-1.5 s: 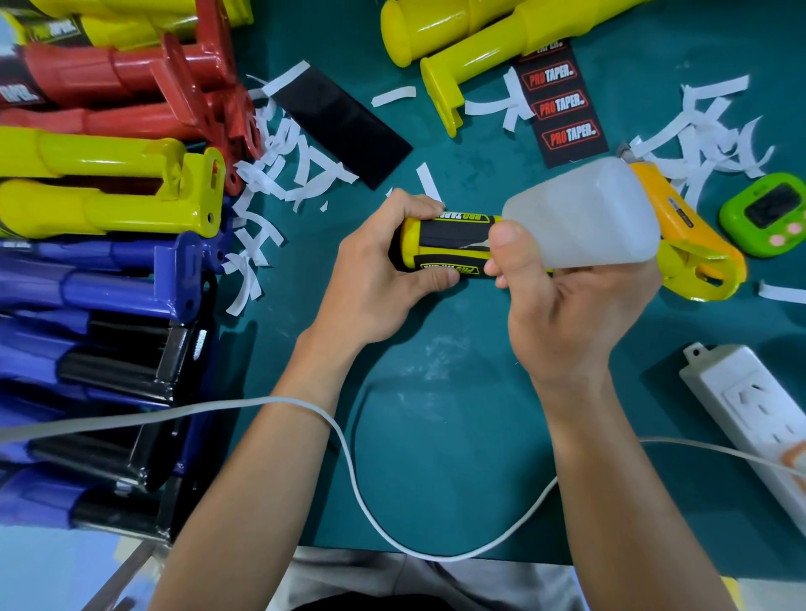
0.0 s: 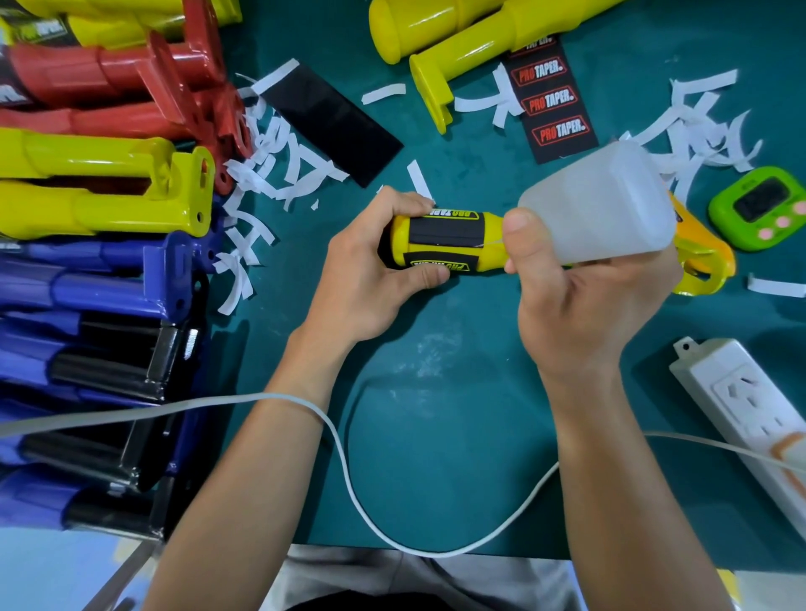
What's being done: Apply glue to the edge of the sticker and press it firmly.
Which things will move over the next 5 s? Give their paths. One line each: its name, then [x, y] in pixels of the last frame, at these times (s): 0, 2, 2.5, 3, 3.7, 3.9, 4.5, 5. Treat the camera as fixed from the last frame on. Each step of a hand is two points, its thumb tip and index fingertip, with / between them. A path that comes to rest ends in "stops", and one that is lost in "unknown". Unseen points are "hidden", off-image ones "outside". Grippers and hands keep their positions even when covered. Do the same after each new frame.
yellow plastic handle with black ProTaper sticker: [496, 242] hidden [534, 241] [526, 241] [517, 239] [515, 236] [504, 234] [531, 253]
translucent glue bottle with thin nozzle: [594, 207] hidden [563, 160] stops

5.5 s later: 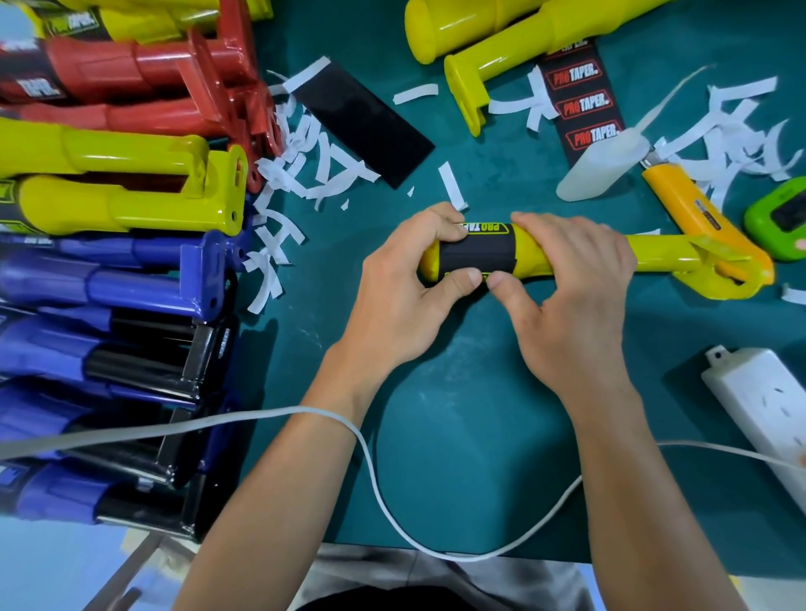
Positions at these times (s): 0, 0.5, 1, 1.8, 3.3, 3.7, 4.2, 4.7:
right hand: [495, 270]/[522, 222] [500, 261]/[522, 220] [506, 264]/[522, 223] [510, 253]/[521, 225] [518, 248]/[522, 222] [510, 248]/[521, 223] [520, 250]/[523, 222] [493, 268]/[518, 222]

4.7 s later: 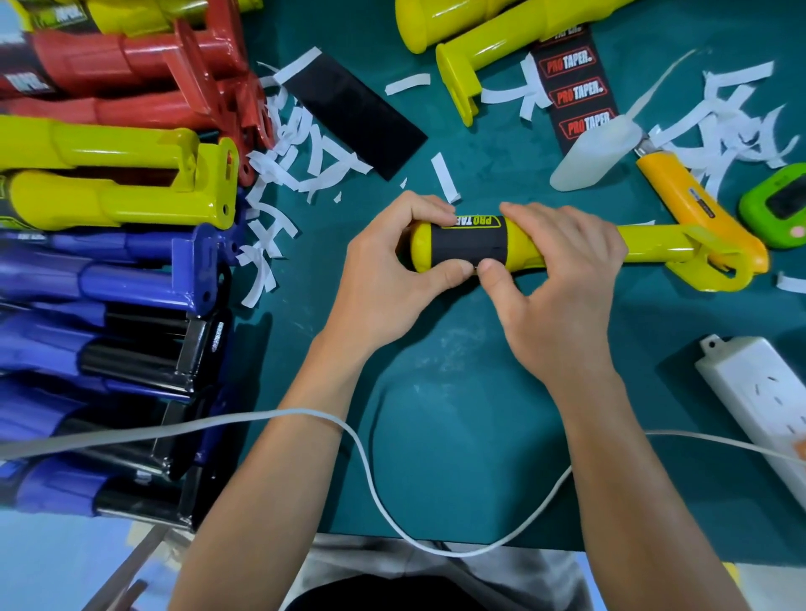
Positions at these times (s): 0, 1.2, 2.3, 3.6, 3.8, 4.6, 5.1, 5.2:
left hand: [466, 267]/[450, 223] [442, 282]/[448, 222] [439, 259]/[449, 226] [420, 228]/[445, 232] [420, 230]/[447, 235] [503, 248]/[459, 230] [454, 239]/[465, 219] [450, 231]/[463, 219]
right hand: [484, 260]/[510, 213] [481, 269]/[513, 216] [478, 267]/[510, 214] [497, 232]/[508, 221] [442, 244]/[505, 228] [530, 237]/[519, 217] [501, 234]/[515, 222] [483, 242]/[513, 226]

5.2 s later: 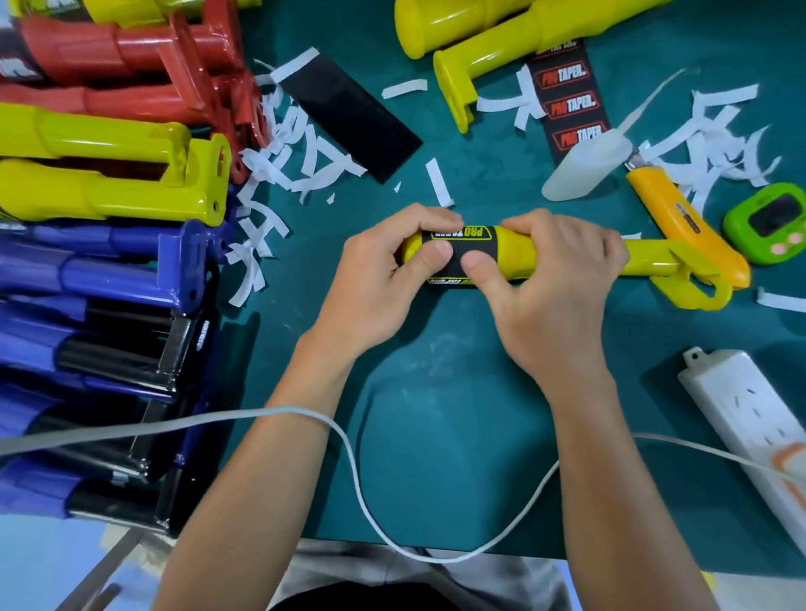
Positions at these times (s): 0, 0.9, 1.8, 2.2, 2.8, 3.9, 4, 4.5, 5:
left hand: [443, 237]/[456, 225] [448, 239]/[452, 228] [437, 238]/[452, 227] [497, 251]/[465, 230] [446, 236]/[452, 224] [429, 223]/[461, 223] [428, 225]/[460, 219] [425, 225]/[456, 221] [490, 260]/[474, 231]
right hand: [476, 249]/[506, 234] [487, 242]/[505, 230] [478, 242]/[503, 231] [527, 235]/[504, 219] [528, 238]/[505, 221] [504, 244]/[503, 221] [473, 245]/[498, 230] [470, 253]/[494, 231] [496, 291]/[507, 235]

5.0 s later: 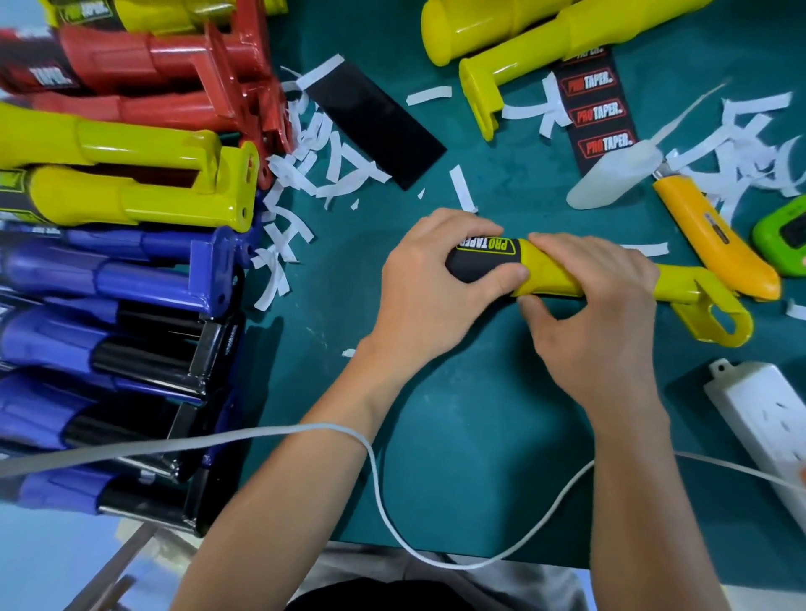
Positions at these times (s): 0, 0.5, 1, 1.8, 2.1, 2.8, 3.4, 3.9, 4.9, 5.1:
yellow plastic handle with black ProTaper sticker: [552, 272] [550, 278] [561, 275] [514, 244] [510, 256] [510, 261] [513, 265] [509, 259] [486, 251] [490, 257]
left hand: [516, 268]/[500, 238] [467, 297]/[488, 228] [486, 312]/[484, 231] [460, 245]/[427, 202] [459, 228]/[436, 199] [410, 211]/[419, 172] [406, 220]/[414, 181] [418, 210]/[432, 196] [424, 220]/[430, 199] [441, 216]/[451, 217]
right hand: [520, 299]/[532, 243] [532, 304]/[544, 249] [579, 277]/[570, 240] [489, 259]/[524, 221] [489, 272]/[521, 230] [490, 283]/[511, 234] [491, 288]/[510, 240] [484, 278]/[512, 240] [483, 245]/[504, 231] [470, 269]/[501, 225]

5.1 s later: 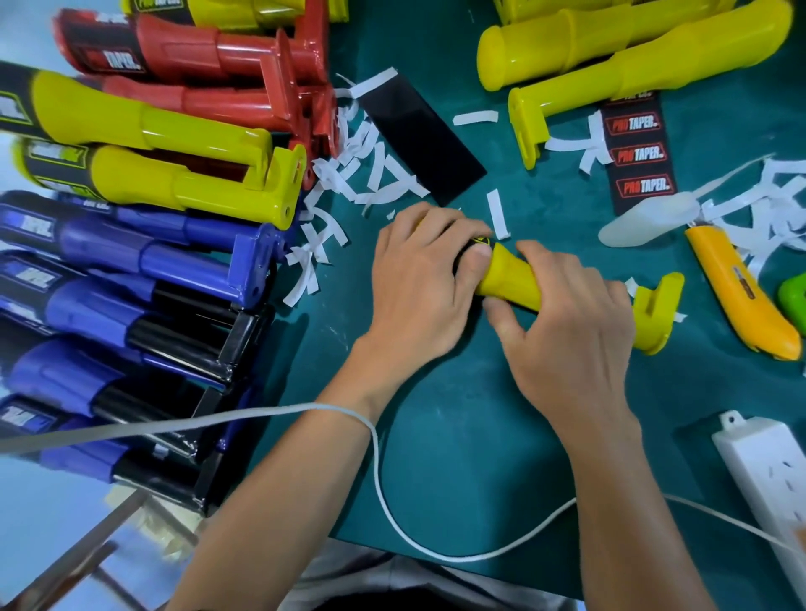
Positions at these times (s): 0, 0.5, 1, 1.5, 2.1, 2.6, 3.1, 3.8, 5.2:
yellow plastic handle with black ProTaper sticker: [516, 281] [508, 284] [507, 287] [467, 250] [462, 268] [466, 296] [469, 305] [497, 309] [487, 306]
left hand: [475, 236]/[483, 237] [445, 215]/[470, 237] [471, 254]/[463, 219] [462, 208]/[466, 153] [459, 205]/[447, 209] [449, 202]/[465, 163] [452, 226]/[461, 174] [464, 220]/[463, 187] [479, 252]/[474, 153]
right hand: [494, 290]/[531, 251] [498, 299]/[537, 270] [492, 303]/[532, 279] [475, 256]/[503, 297] [443, 303]/[480, 290] [440, 338]/[463, 354] [442, 344]/[458, 363] [489, 308]/[459, 347] [455, 333]/[469, 354]

